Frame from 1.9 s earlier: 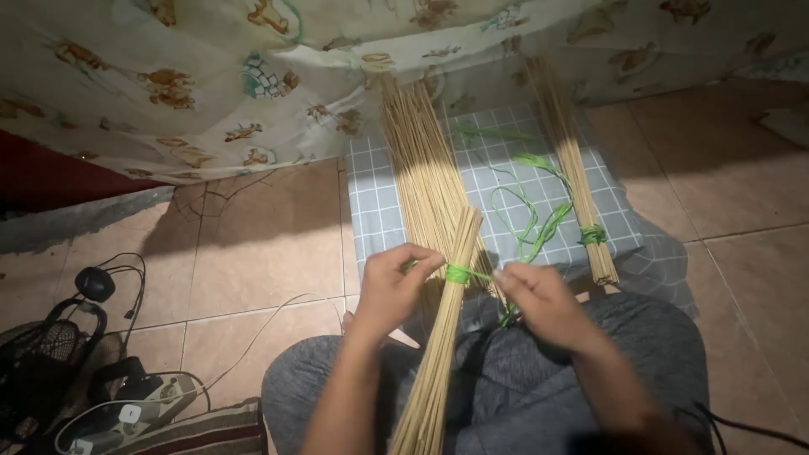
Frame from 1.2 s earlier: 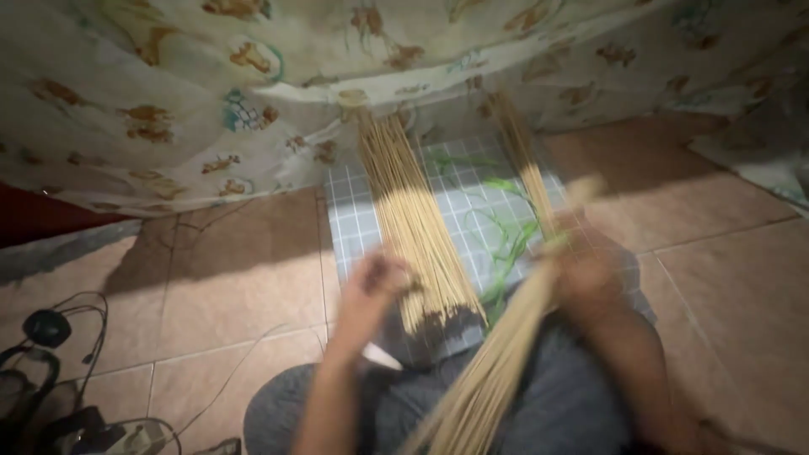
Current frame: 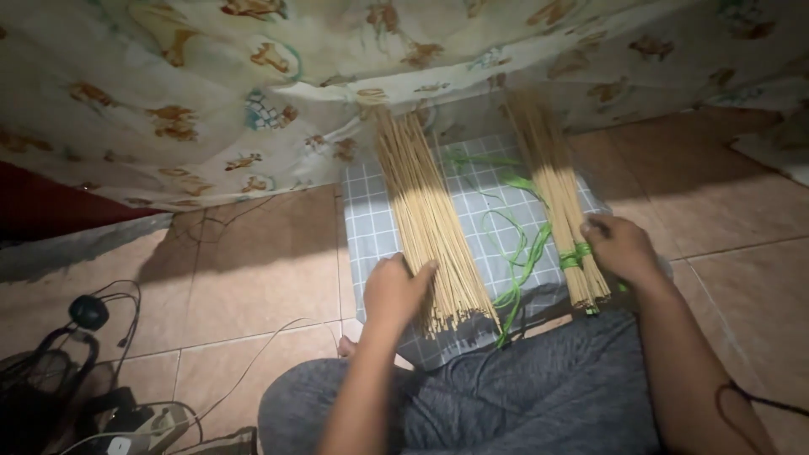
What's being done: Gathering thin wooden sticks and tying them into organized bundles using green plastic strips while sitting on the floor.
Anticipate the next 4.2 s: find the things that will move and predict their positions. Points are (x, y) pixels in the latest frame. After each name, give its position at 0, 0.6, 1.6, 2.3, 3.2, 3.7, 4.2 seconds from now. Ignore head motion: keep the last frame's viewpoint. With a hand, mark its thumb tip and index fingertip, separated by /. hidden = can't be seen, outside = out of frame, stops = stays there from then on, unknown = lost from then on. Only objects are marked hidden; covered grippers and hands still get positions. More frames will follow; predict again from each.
left hand: (432, 266)/(402, 263) (431, 264)/(400, 250) (434, 259)/(399, 230) (429, 257)/(394, 231) (426, 257)/(389, 229) (430, 255)/(397, 237) (425, 268)/(399, 242)
right hand: (590, 236)/(591, 224) (552, 237)/(559, 214) (446, 292)/(447, 262) (449, 285)/(450, 261) (448, 282)/(441, 262) (441, 287)/(438, 261) (433, 297)/(427, 264)

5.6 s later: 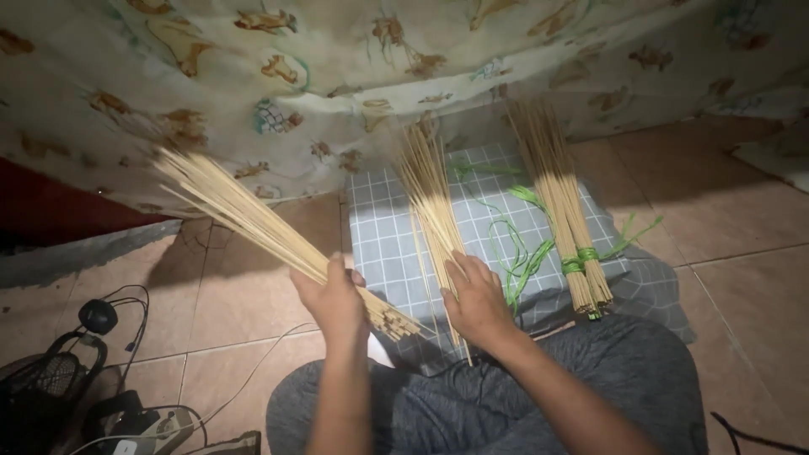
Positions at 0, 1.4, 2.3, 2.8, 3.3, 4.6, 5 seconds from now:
bunch of thin wooden sticks: (286, 245) (279, 156) (475, 158) (376, 148) (399, 144) (267, 161) (253, 178)
green plastic strip: (538, 253) (538, 253) (538, 253) (538, 253) (529, 244) (507, 220) (539, 215)
left hand: (336, 248)/(298, 244) (379, 252)/(349, 243) (445, 258)/(433, 262) (432, 241)/(424, 245) (426, 236)/(416, 249) (356, 217)/(360, 225) (341, 219)/(345, 225)
right hand: (444, 289)/(446, 261) (485, 248)/(469, 233) (396, 263)/(408, 211) (388, 253)/(410, 205) (529, 242)/(530, 239) (592, 230)/(580, 209) (609, 212)/(614, 181)

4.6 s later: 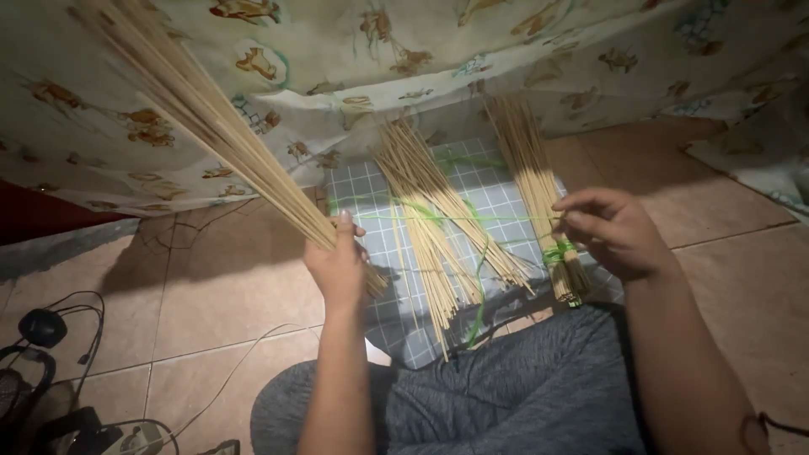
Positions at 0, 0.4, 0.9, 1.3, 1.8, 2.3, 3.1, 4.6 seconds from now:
bunch of thin wooden sticks: (247, 158) (230, 176) (273, 172) (342, 156) (365, 168) (368, 167) (336, 176) (371, 363)
green plastic strip: (493, 217) (527, 212) (655, 185) (585, 185) (522, 185) (496, 214) (447, 253) (470, 273)
left hand: (342, 217)/(345, 225) (326, 218)/(329, 225) (345, 222)/(345, 231) (390, 220)/(380, 237) (393, 243)/(387, 241) (408, 237)/(404, 242) (437, 253)/(450, 274) (462, 366)/(445, 325)
right hand: (573, 225)/(562, 206) (592, 207)/(596, 178) (716, 207)/(689, 195) unknown

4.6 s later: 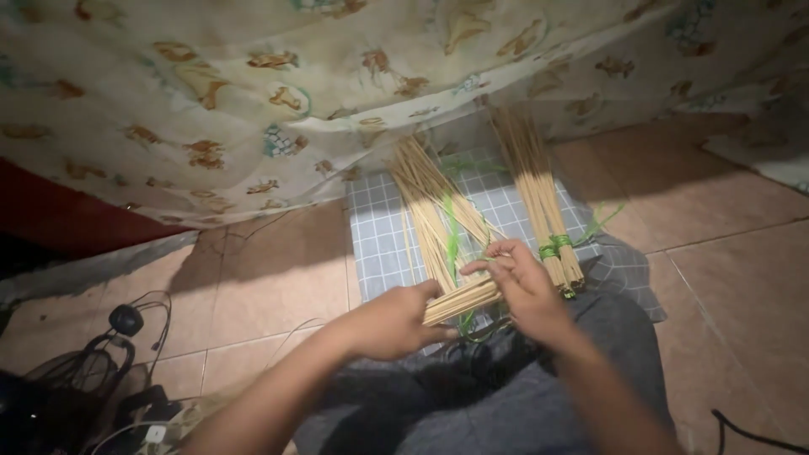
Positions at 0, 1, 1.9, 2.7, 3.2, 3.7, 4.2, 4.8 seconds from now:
bunch of thin wooden sticks: (373, 331) (392, 277) (274, 358) (258, 370) (265, 355) (282, 370) (273, 355) (267, 369)
green plastic strip: (455, 259) (423, 222) (431, 278) (458, 322) (450, 292) (452, 294) (452, 282) (440, 292)
left hand: (446, 334)/(437, 305) (413, 291)/(447, 262) (381, 302)/(379, 301) (426, 313)/(418, 319) (414, 291)/(407, 295) (418, 310)/(412, 308) (424, 297)/(417, 301) (413, 304)/(410, 307)
right hand: (493, 265)/(487, 247) (506, 373)/(489, 353) (465, 352)/(466, 365) (516, 400)/(498, 367) (537, 436)/(513, 416) (499, 391)/(493, 390) (490, 364)/(470, 369) (498, 409)/(488, 393)

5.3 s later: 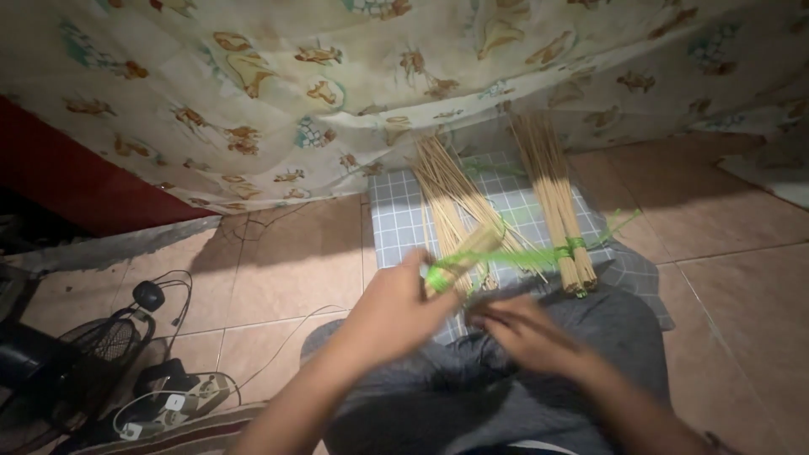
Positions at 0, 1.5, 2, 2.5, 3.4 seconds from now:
bunch of thin wooden sticks: (386, 322) (458, 346) stops
green plastic strip: (442, 273) (480, 280) (483, 276) (478, 271) (471, 265)
left hand: (459, 290)/(436, 269) (475, 276)/(480, 247) (465, 267)/(459, 277) (485, 283)/(490, 273) (466, 269)/(471, 262)
right hand: (479, 322)/(469, 323) (470, 271)/(471, 283) (477, 275)/(469, 271) (480, 261)/(477, 252) (474, 274)/(482, 264)

